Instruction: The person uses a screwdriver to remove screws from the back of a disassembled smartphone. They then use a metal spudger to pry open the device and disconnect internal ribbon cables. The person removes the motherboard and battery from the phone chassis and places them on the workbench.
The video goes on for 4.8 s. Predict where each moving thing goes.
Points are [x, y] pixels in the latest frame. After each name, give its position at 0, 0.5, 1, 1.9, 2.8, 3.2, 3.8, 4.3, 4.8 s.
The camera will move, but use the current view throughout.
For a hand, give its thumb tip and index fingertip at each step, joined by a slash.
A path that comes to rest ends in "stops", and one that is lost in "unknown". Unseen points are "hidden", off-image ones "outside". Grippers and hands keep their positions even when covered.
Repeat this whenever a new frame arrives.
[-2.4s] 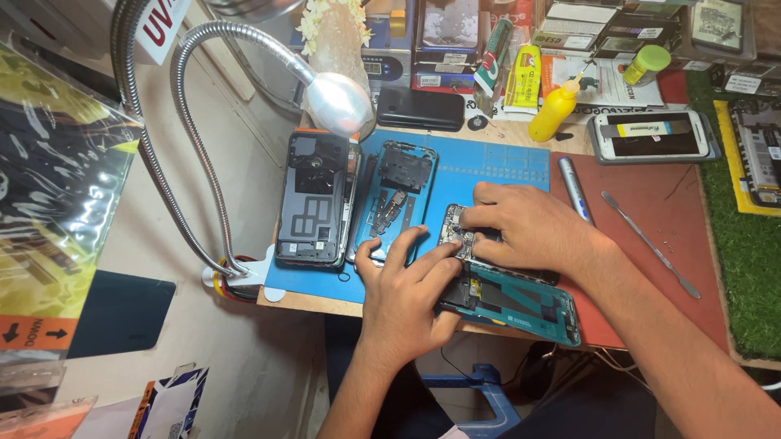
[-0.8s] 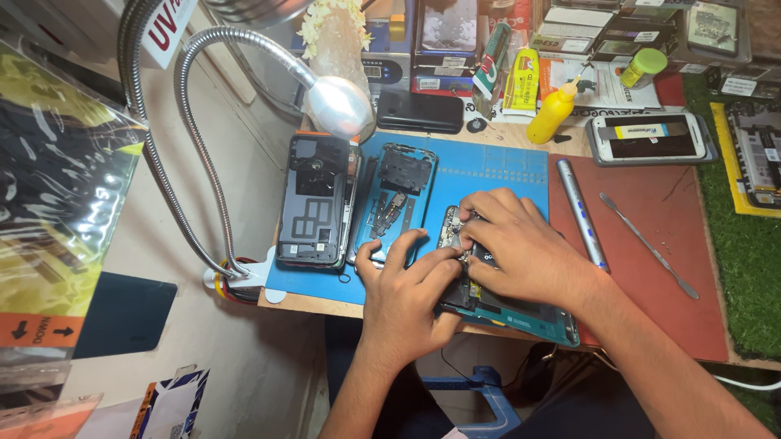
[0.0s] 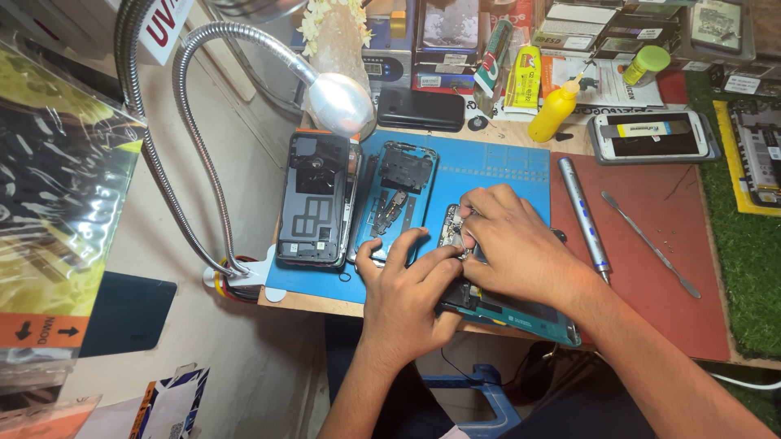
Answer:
teal phone back cover: [508, 310] [508, 309] [509, 307] [509, 307] [507, 315] [492, 318] [479, 318] [490, 318] [502, 311]
right hand: [470, 262]/[475, 244] [470, 261]/[478, 247] [469, 262]/[479, 249] [491, 261]/[487, 240] [468, 263]/[468, 255] [467, 268]/[472, 255] [468, 270]/[474, 256] [469, 266]/[474, 261] [497, 259]/[500, 243]

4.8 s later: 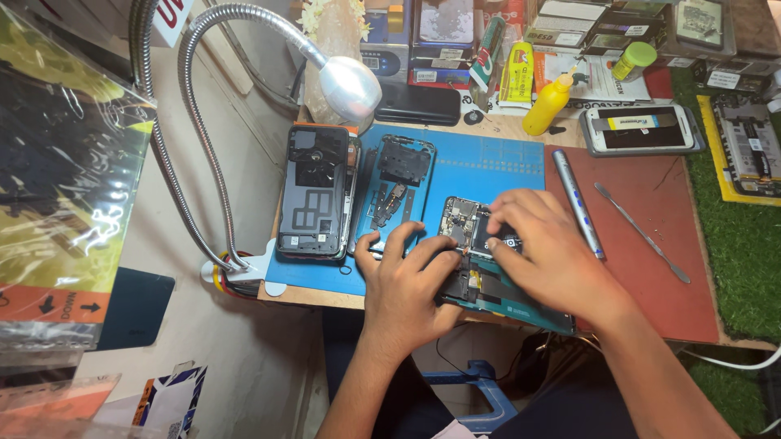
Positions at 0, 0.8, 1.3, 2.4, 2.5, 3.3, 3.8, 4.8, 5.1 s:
teal phone back cover: [500, 296] [501, 292] [506, 303] [511, 303] [507, 303] [510, 306] [500, 308] [497, 314] [497, 314]
black plastic motherboard cover: [455, 285] [454, 285] [457, 295] [464, 297] [464, 297] [468, 303] stops
left hand: [458, 298]/[454, 264] [455, 301]/[453, 275] [441, 325]/[444, 288] [472, 329]/[454, 278] [472, 329]/[454, 276] [463, 279]/[465, 268] [458, 268]/[460, 245] stops
right hand: [495, 246]/[497, 231] [530, 329]/[530, 313] [533, 334]/[529, 320] unknown

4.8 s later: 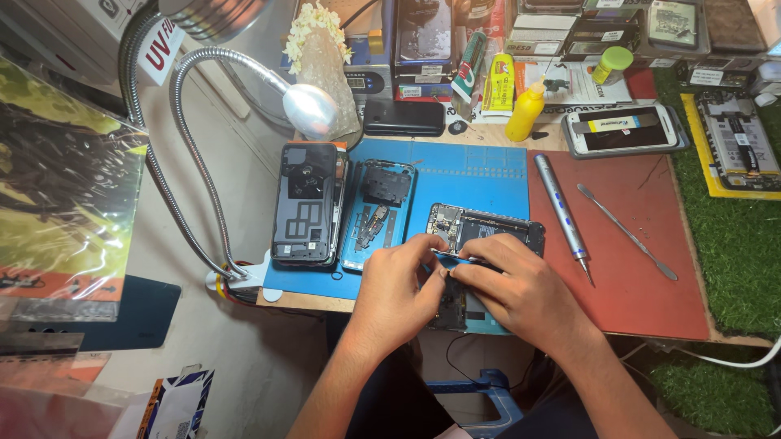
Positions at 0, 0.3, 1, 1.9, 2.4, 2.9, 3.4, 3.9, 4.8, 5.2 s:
teal phone back cover: [478, 311] [478, 311] [488, 307] [487, 305] [487, 305] [490, 303] [488, 301] [496, 301] [484, 305] [482, 304]
black plastic motherboard cover: [450, 302] [452, 302] [460, 302] [458, 305] [459, 303] [459, 304] [523, 283] [657, 290] [646, 296] [646, 296]
left hand: [442, 270]/[443, 247] [445, 269]/[445, 245] [448, 278]/[449, 256] [448, 278]/[452, 259] [446, 275]/[448, 256] [443, 271]/[444, 255] [430, 275]/[431, 256] [441, 293]/[437, 273] [439, 297]/[439, 282] [436, 295]/[437, 279]
right hand: [467, 288]/[458, 269] [463, 280]/[463, 266] [476, 290]/[476, 268] [462, 289]/[469, 278] [456, 306]/[466, 277] [457, 321]/[462, 276] [517, 287]/[515, 274] [681, 308]/[669, 282] [484, 300]/[487, 275] [464, 290]/[462, 275]

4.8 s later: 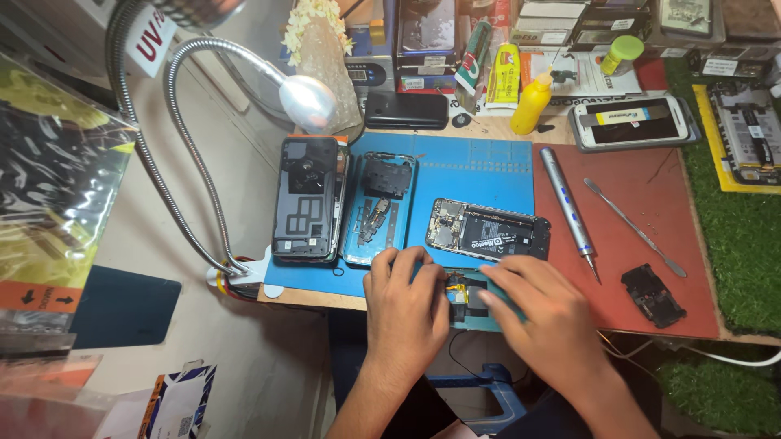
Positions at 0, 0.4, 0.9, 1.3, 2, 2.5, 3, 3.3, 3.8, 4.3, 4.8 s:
left hand: [439, 293]/[439, 278] [436, 291]/[436, 275] [457, 297]/[457, 280] [459, 296]/[457, 285] [467, 300]/[463, 289] [468, 299]/[465, 288] [465, 298]/[464, 286] [467, 297]/[467, 285] [483, 302]/[480, 284] [470, 292]/[470, 281] [466, 290]/[464, 277]
right hand: [484, 297]/[487, 271] [464, 286]/[462, 271] [479, 297]/[473, 286] [480, 294]/[476, 281] [479, 296]/[482, 282] [479, 294]/[480, 283] [483, 293]/[482, 280] [482, 290]/[485, 283] [489, 292]/[489, 287] [483, 298]/[485, 283] [491, 289]/[485, 279]

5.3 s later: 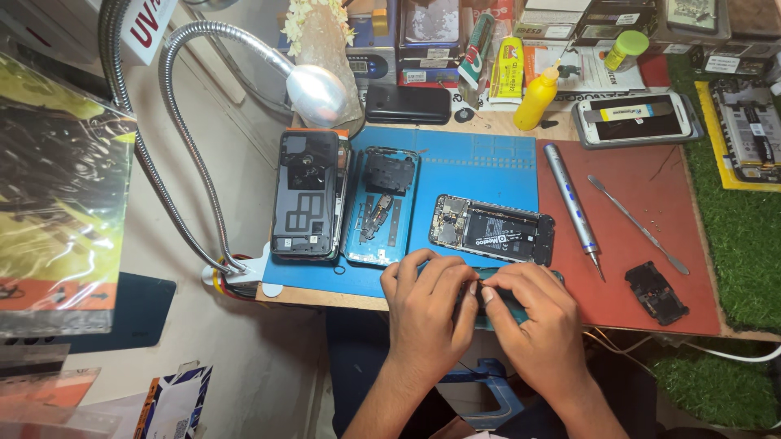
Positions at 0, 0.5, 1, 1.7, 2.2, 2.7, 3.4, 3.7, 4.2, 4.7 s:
left hand: [471, 291]/[472, 277] [471, 291]/[472, 279] [481, 296]/[477, 283] [460, 299]/[464, 272] [448, 286]/[446, 273] [448, 288]/[446, 273] [448, 284]/[453, 279] [452, 287]/[455, 276] stops
right hand: [488, 290]/[491, 284] [492, 291]/[485, 292] [489, 294]/[492, 286] [492, 294]/[494, 284] [475, 288]/[475, 278] [473, 281]/[477, 274] [479, 285]/[481, 264] [467, 292]/[467, 272] stops

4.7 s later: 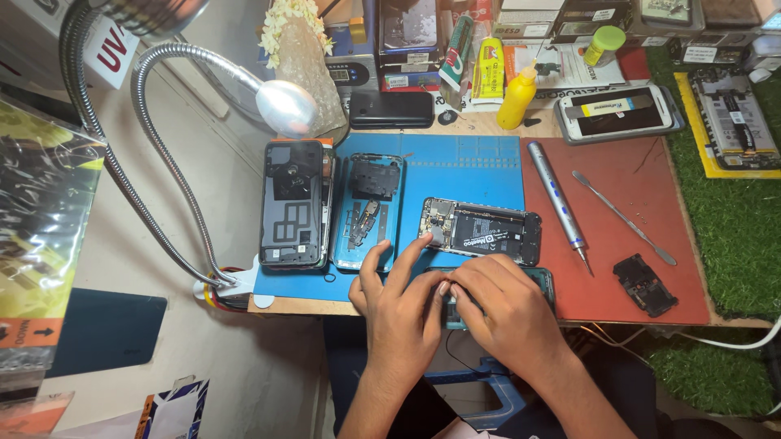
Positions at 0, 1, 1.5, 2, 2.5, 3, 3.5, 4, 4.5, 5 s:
left hand: [445, 286]/[444, 280] [440, 289]/[442, 282] [442, 291]/[445, 285] [445, 295]/[445, 285] [437, 284]/[433, 278] [439, 290]/[440, 277] [443, 286]/[441, 277] [433, 307]/[440, 283] [441, 312]/[437, 280] [439, 316]/[439, 281]
right hand: [457, 289]/[456, 278] [454, 290]/[453, 276] [458, 284]/[457, 277] [455, 287]/[458, 282] [465, 290]/[463, 272] [461, 287]/[463, 280] [463, 289]/[457, 272] [481, 308]/[459, 281] [477, 298]/[461, 277] [490, 299]/[461, 278]

